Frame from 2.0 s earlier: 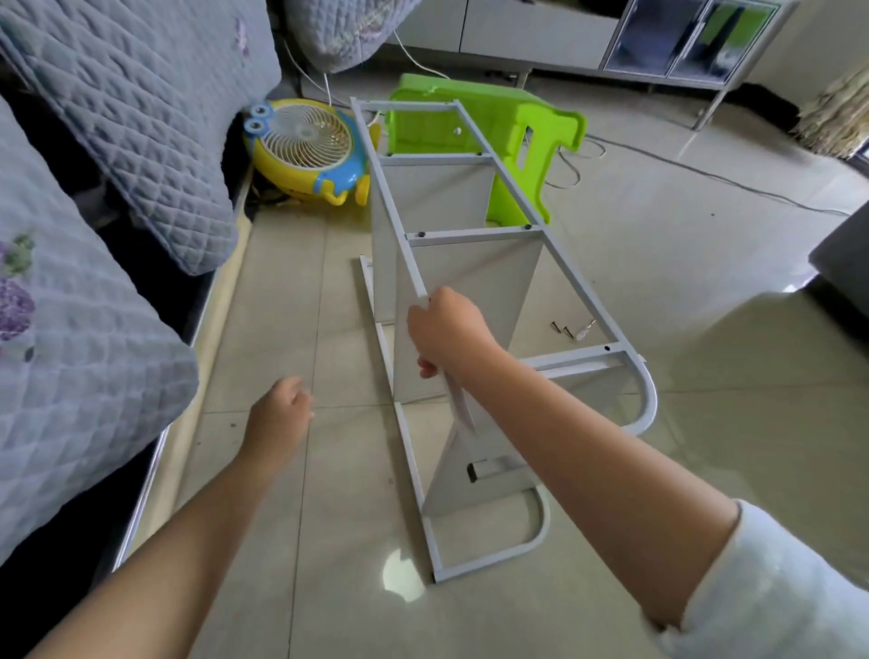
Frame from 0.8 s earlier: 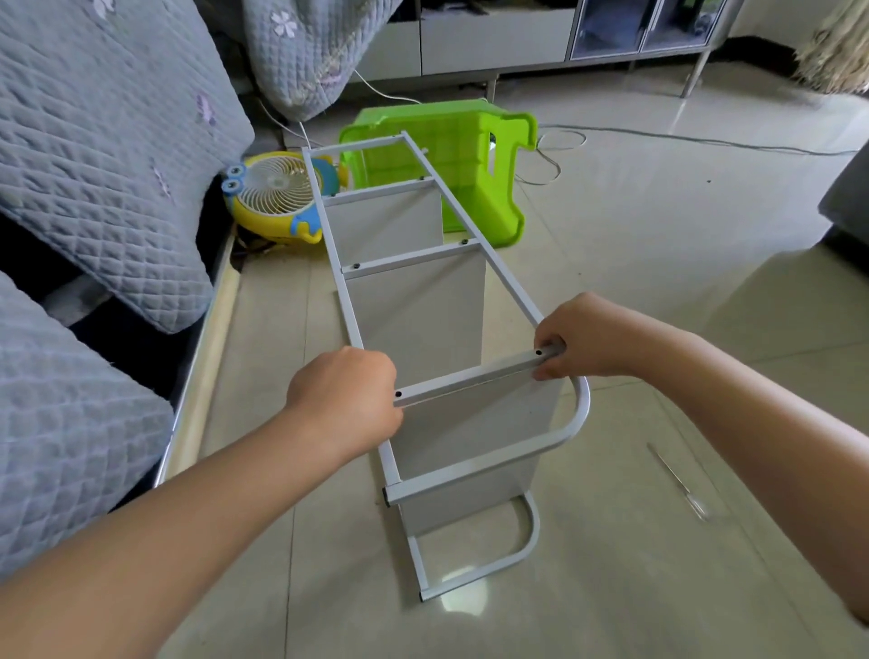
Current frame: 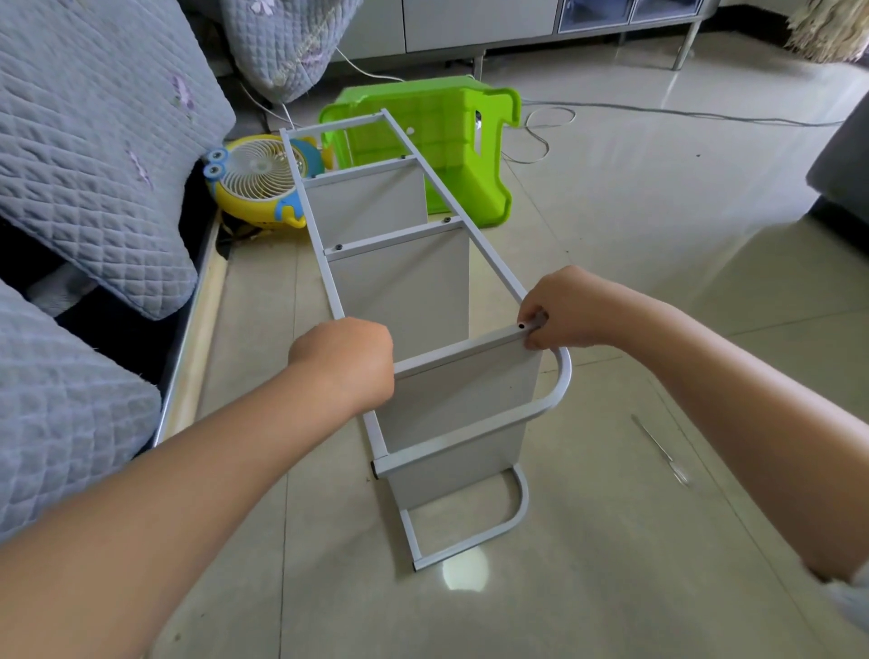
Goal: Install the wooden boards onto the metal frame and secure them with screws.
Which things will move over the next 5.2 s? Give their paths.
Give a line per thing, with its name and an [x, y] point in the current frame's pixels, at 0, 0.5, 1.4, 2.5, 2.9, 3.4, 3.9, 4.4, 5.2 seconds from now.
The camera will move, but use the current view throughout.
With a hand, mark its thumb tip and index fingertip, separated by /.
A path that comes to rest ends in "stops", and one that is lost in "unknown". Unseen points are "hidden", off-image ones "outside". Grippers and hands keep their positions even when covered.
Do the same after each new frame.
white metal shelf frame: [407, 279] [418, 286] [403, 278] [380, 223] [387, 219] [399, 215] [410, 215] [411, 209] [391, 223]
gray wooden shelf board: [456, 414] [459, 411] [450, 403] [420, 346] [417, 354] [422, 361] [422, 361] [422, 361] [419, 353]
black screw: [541, 308] [541, 308] [541, 308] [541, 308] [541, 308] [541, 308] [535, 300] [528, 292] [506, 258]
left hand: [355, 369]/[359, 380] [413, 373]/[383, 374] [440, 353]/[424, 355] [416, 287]/[389, 293] [425, 297]/[390, 280] [495, 189]/[481, 191] [483, 220]/[471, 196] [489, 203]/[465, 189] [450, 271]/[438, 278]
right hand: [523, 331]/[520, 323] [524, 329]/[522, 320] [512, 585]/[511, 561] [551, 367]/[558, 374] [569, 352]/[576, 366] [570, 329]/[571, 341] [544, 304]/[534, 304] [533, 291]/[530, 291] [502, 255]/[509, 261]

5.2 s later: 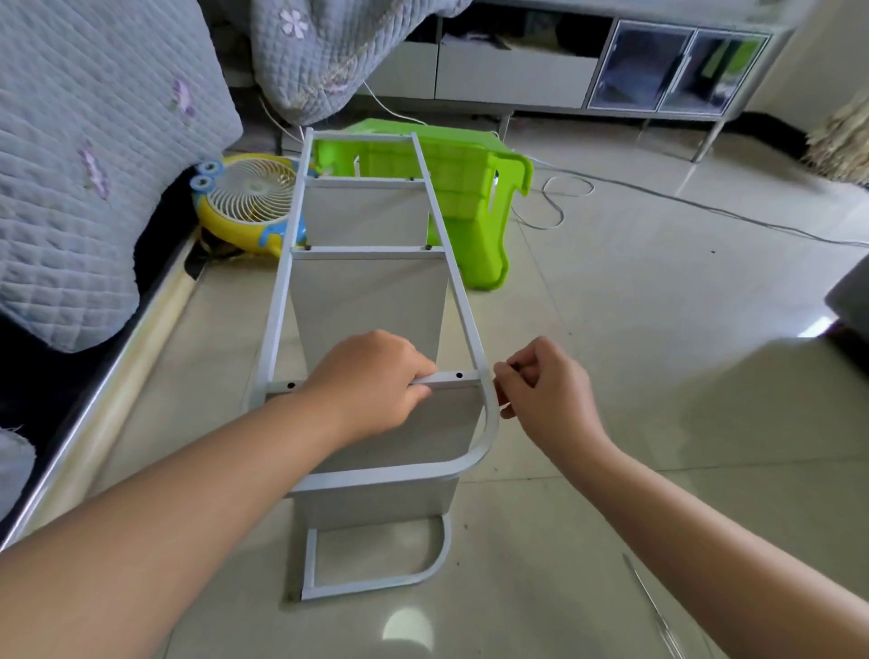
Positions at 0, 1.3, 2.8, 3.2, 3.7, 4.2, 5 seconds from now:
white metal shelf frame: [371, 299] [374, 305] [366, 310] [368, 316] [370, 318] [379, 314] [377, 311]
gray wooden shelf board: [383, 448] [390, 459] [394, 459] [393, 470] [399, 465] [408, 459] [408, 459]
black screw: [505, 370] [460, 385] [460, 395] [460, 392] stops
clear-handled screwdriver: [656, 611] [656, 611] [656, 611] [656, 611] [656, 611] [656, 611] [627, 539]
left hand: [433, 372]/[418, 373] [426, 404]/[417, 397] [396, 404]/[384, 406] [400, 408]/[396, 414] [407, 382]/[375, 403] [412, 356]/[392, 366] [417, 344]/[399, 348]
right hand: [501, 361]/[509, 374] [476, 384]/[463, 388] [455, 373]/[451, 377] [466, 382]/[470, 401] [461, 387]/[458, 381] [616, 525]/[616, 519] [635, 578]/[635, 573]

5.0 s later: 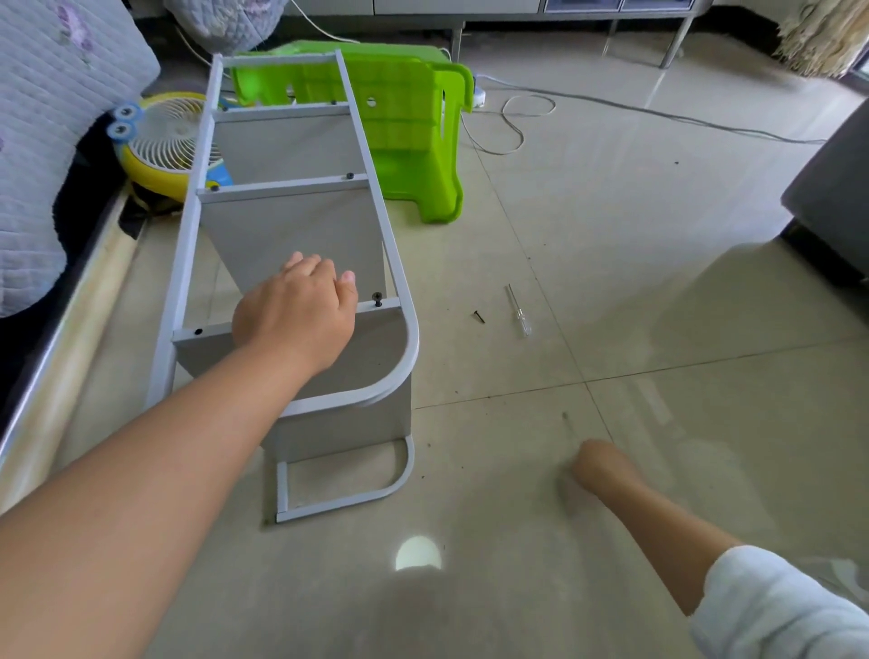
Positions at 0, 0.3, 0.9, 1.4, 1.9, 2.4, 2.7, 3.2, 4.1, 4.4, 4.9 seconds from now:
clear-handled screwdriver: [576, 438] [505, 343] [343, 137] [282, 178] [266, 182] [252, 176] [158, 131] [189, 161] [175, 132] [129, 116] [168, 91]
left hand: [336, 264]/[326, 274] [320, 267]/[301, 230] [312, 268]/[268, 232] [312, 268]/[267, 231] [313, 271]/[267, 233] [313, 272]/[267, 234] [313, 270]/[267, 233] [318, 270]/[274, 236] stops
right hand: [584, 469]/[585, 467] [525, 330]/[524, 330] [435, 105]/[435, 133] [381, 146]/[390, 169] [362, 161]/[379, 177] [324, 164]/[363, 170] [336, 180]/[356, 171] [325, 188]/[333, 168] [299, 162]/[389, 164] [358, 199]/[367, 189] [368, 193]/[377, 196]

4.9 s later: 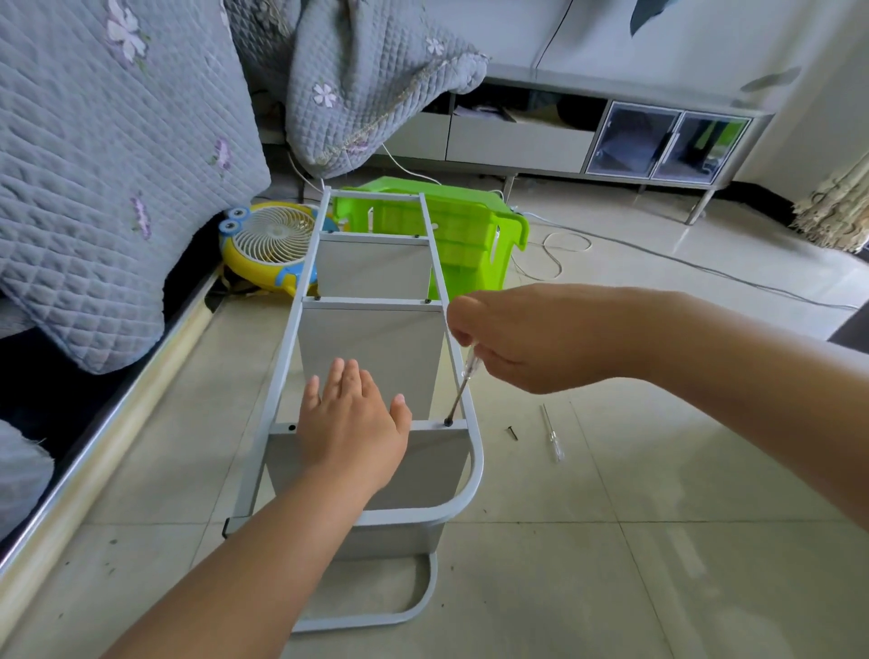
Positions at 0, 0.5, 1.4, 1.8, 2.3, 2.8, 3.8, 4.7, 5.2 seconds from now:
clear-handled screwdriver: [471, 370] [466, 375] [477, 373] [470, 373] [455, 364] [463, 375] [474, 366] [471, 273] [459, 269]
left hand: [396, 383]/[361, 350] [394, 384]/[358, 352] [388, 379]/[366, 334] [351, 385]/[292, 344] [350, 383]/[292, 343] [353, 382]/[295, 342] [357, 384]/[294, 343] [339, 305]/[314, 277] [330, 294]/[328, 301]
right hand: [468, 342]/[475, 346] [466, 356]/[469, 358] [486, 351]/[481, 355] [454, 343]/[483, 356] [455, 335]/[476, 352] [461, 342]/[482, 345] [476, 341]/[496, 367] [479, 256]/[476, 259] [470, 246]/[463, 250]

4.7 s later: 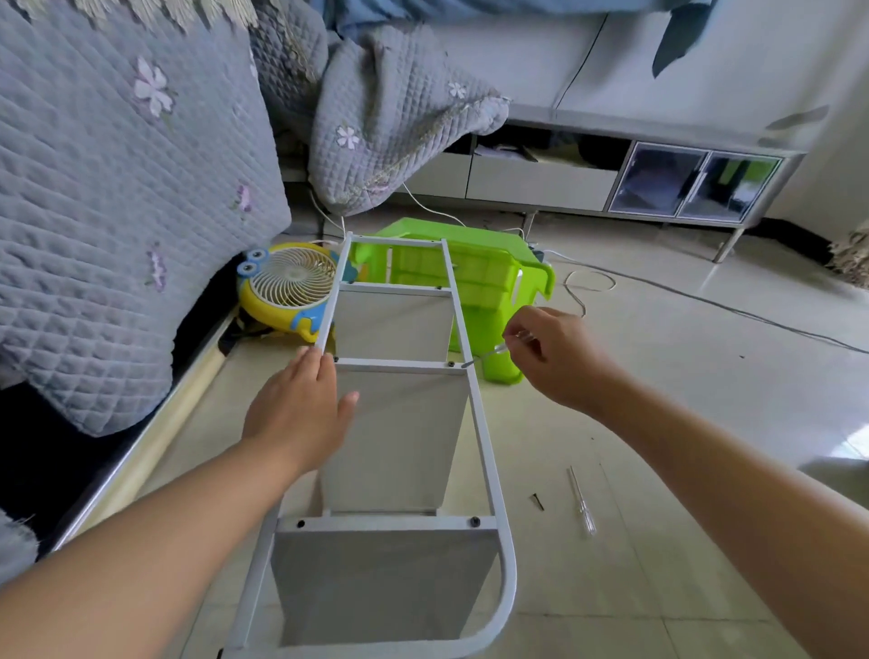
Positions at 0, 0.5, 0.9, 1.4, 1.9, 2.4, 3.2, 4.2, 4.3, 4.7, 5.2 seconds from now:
clear-handled screwdriver: [500, 348] [486, 339] [467, 323] [463, 327] [469, 330] [460, 332] [467, 327] [356, 333] [355, 329] [347, 327] [360, 320]
left hand: [354, 378]/[328, 343] [345, 362]/[343, 365] [347, 370]/[336, 340] [352, 367]/[338, 333] [354, 367]/[336, 333] [352, 368]/[334, 334] [310, 385]/[310, 345] stops
right hand: [510, 330]/[506, 332] [499, 316]/[491, 318] [483, 295]/[475, 305] [453, 295]/[484, 309] [462, 301]/[479, 314] [436, 291]/[470, 306] [469, 290]/[465, 302] [363, 309]/[343, 317] [360, 306]/[341, 316] [349, 301]/[339, 311] [365, 296]/[356, 316]

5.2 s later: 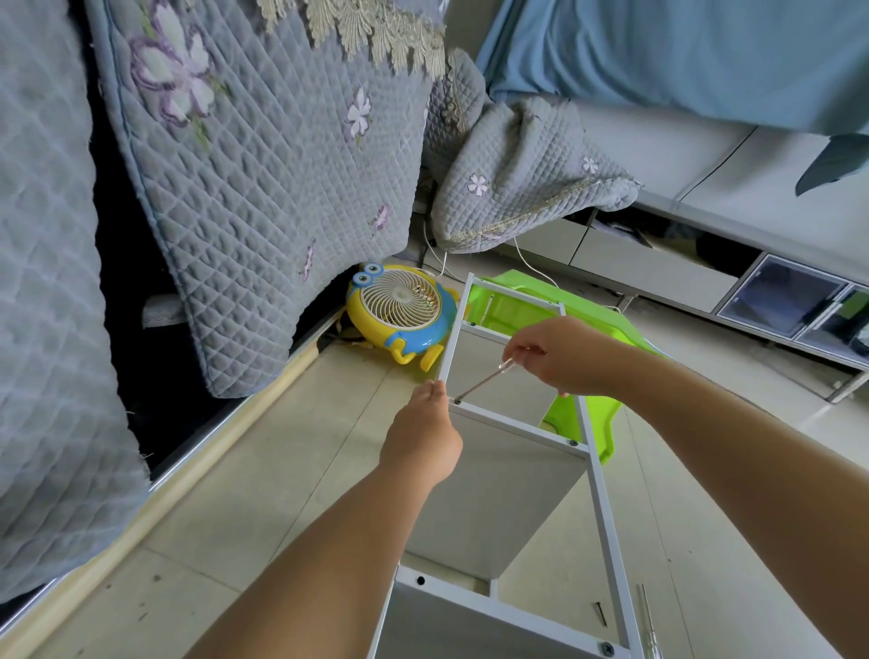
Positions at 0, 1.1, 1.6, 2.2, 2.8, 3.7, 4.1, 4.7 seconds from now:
white metal shelf frame: [513, 459] [515, 457] [514, 466] [509, 469] [503, 441] stops
clear-handled screwdriver: [504, 365] [482, 362] [481, 360] [538, 356] [610, 330] [595, 333] [586, 332] [582, 313]
left hand: [432, 411]/[435, 367] [439, 414]/[426, 363] [437, 418]/[427, 367] [455, 422]/[428, 374] [491, 357]/[464, 343] [479, 365]/[457, 332] stops
right hand: [519, 344]/[499, 360] [481, 329]/[489, 348] [489, 324]/[499, 343] [566, 331]/[569, 362] [631, 318]/[614, 319] [614, 320]/[598, 326] [605, 316]/[593, 327] [595, 291]/[602, 306]

